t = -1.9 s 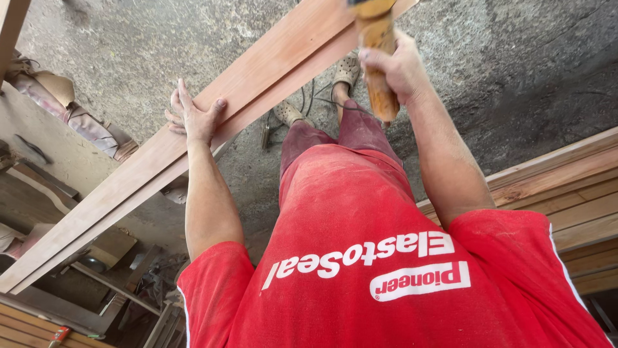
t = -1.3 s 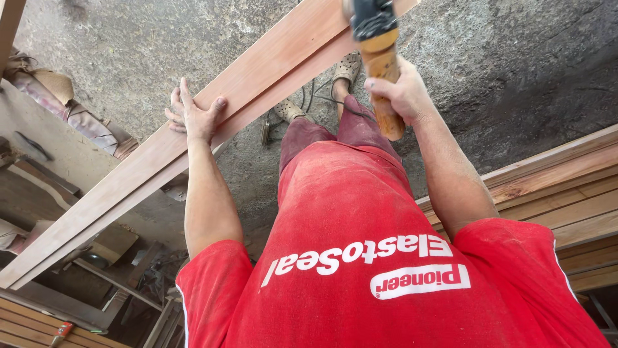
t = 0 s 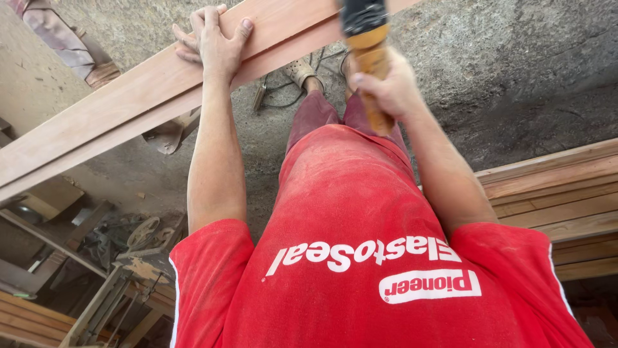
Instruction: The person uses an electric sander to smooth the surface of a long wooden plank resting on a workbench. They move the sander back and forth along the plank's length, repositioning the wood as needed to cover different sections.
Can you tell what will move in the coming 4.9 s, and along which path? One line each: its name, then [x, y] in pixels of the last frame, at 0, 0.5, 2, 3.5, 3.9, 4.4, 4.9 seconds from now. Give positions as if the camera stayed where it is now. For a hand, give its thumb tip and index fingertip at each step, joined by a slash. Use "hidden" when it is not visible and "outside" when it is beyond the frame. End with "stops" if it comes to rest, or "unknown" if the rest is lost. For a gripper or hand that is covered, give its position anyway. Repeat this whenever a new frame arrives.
yellow and black electric sander: [371, 56] [412, 38] [443, 26] [382, 15] outside outside outside
long wooden plank: [188, 79] [184, 84] [211, 71] [197, 71] [207, 60] [213, 55] [220, 57]
left hand: [253, 26]/[226, 10] [245, 28]/[218, 14] [245, 30]/[215, 17] [238, 35]/[201, 18] stops
right hand: [357, 80]/[364, 58] [396, 53]/[401, 37] [425, 47]/[431, 23] [371, 37]/[374, 18] outside outside [430, 16]/outside

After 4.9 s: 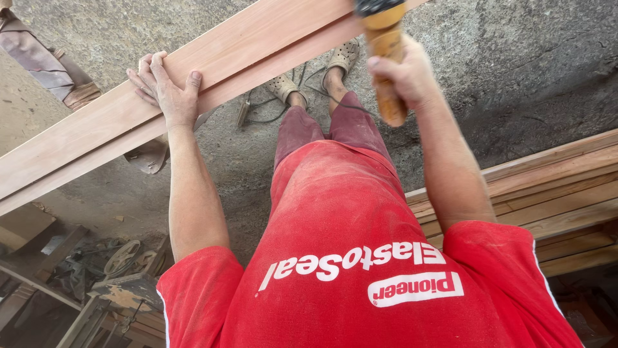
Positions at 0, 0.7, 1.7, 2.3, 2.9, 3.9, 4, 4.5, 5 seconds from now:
yellow and black electric sander: [385, 43] [334, 76] [417, 38] [464, 30] [436, 17] [345, 44] [321, 56] [407, 76] [459, 109]
long wooden plank: [183, 92] [186, 92] [188, 88] [196, 84] [196, 89] [158, 110] [158, 110] [158, 110] [155, 103]
left hand: [202, 74]/[164, 54] [204, 75]/[167, 55] [212, 77]/[164, 57] [210, 75]/[163, 59] [214, 84]/[166, 65] [300, 138]/[294, 116] [319, 152]/[322, 146] [265, 109]/[270, 73] [221, 78]/[243, 52]
right hand: [372, 64]/[376, 44] [330, 103]/[335, 81] [405, 62]/[407, 43] [445, 55]/[448, 39] [420, 37]/[423, 21] [336, 69]/[337, 52] [328, 77]/[327, 62] [402, 102]/[391, 84] [464, 116]/[442, 101]

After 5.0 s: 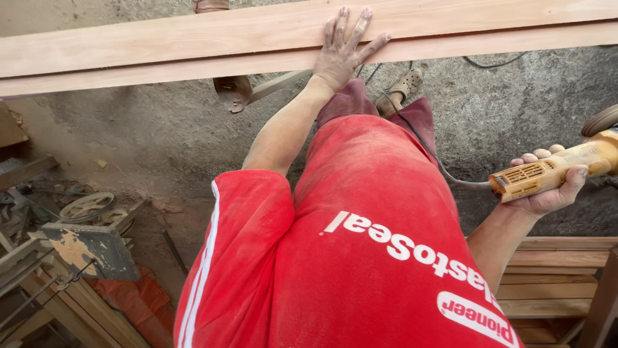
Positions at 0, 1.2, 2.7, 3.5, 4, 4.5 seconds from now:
yellow and black electric sander: [577, 159] [598, 126] [469, 28] [516, 29] [556, 39] outside
long wooden plank: [270, 39] hidden outside outside outside outside
right hand: [584, 166]/[558, 149] [568, 142]/[565, 114] [441, 57]/[451, 38] [490, 47]/[496, 33] [528, 58]/[536, 42] [590, 60]/[590, 50]

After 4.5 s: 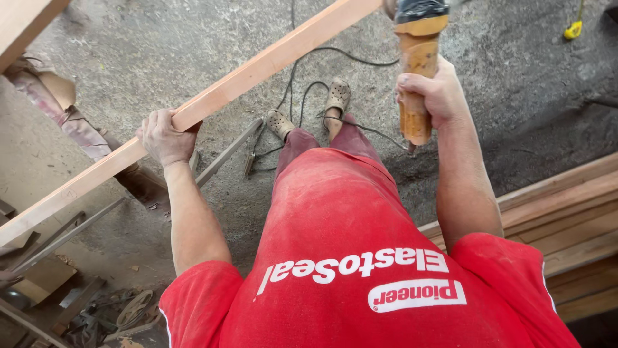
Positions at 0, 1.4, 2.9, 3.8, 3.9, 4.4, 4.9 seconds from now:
yellow and black electric sander: [419, 53] [398, 62] [301, 90] [237, 110] [253, 103] [231, 117] [308, 72]
long wooden plank: [174, 122] [189, 113] [141, 136] [127, 137] [128, 140] [131, 136] [136, 131]
left hand: [199, 111]/[179, 116] [200, 115]/[180, 117] [177, 125]/[155, 106] [164, 114]/[166, 107] [163, 113]/[164, 107] [167, 110]/[159, 109] [165, 110]/[158, 107]
right hand: [399, 79]/[402, 64] [391, 95]/[395, 71] [297, 116]/[300, 102] [234, 135]/[240, 116] [247, 125]/[255, 109] [230, 141]/[234, 120] [297, 91]/[303, 77]

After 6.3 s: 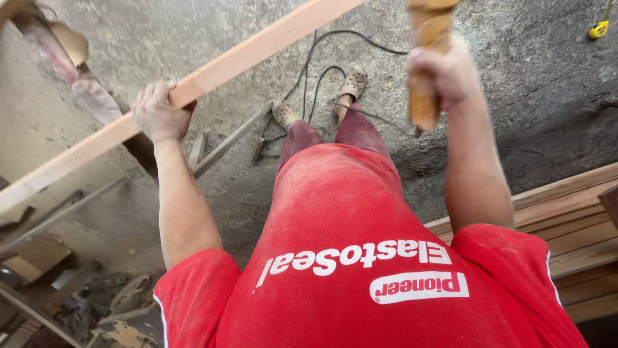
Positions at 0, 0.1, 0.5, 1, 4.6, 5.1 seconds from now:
yellow and black electric sander: [429, 43] [390, 52] [449, 28] [442, 28] [207, 116] [299, 75]
long wooden plank: [174, 97] [178, 94] [185, 90] [191, 95] [112, 119] [119, 114]
left hand: [188, 93]/[175, 88] [191, 94]/[176, 88] [192, 98]/[175, 89] [192, 102]/[175, 94] [142, 111]/[127, 99] [142, 99]/[126, 104]
right hand: [414, 58]/[418, 38] [381, 78]/[383, 58] [431, 52]/[434, 36] [430, 58]/[433, 38] [210, 140]/[214, 122] [282, 96]/[291, 80]

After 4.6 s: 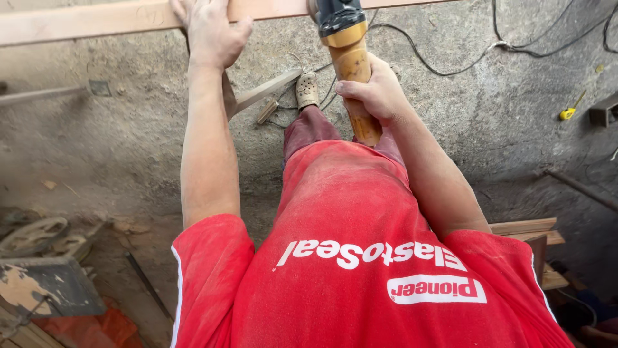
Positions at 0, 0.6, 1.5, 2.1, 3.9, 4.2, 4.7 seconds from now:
yellow and black electric sander: [350, 60] [463, 61] [528, 62] [534, 54] [558, 37] [538, 69] [405, 103]
long wooden plank: [217, 10] [233, 9] [277, 5] [259, 9] hidden outside hidden
left hand: [246, 19]/outside [256, 5]/[230, 0] [297, 28]/outside [285, 2]/outside unknown
right hand: [342, 86]/[347, 68] [440, 74]/[442, 62] [508, 81]/[510, 69] [511, 76]/[513, 65] [527, 63]/[528, 55] [518, 93]/[509, 74] [400, 134]/[392, 102]

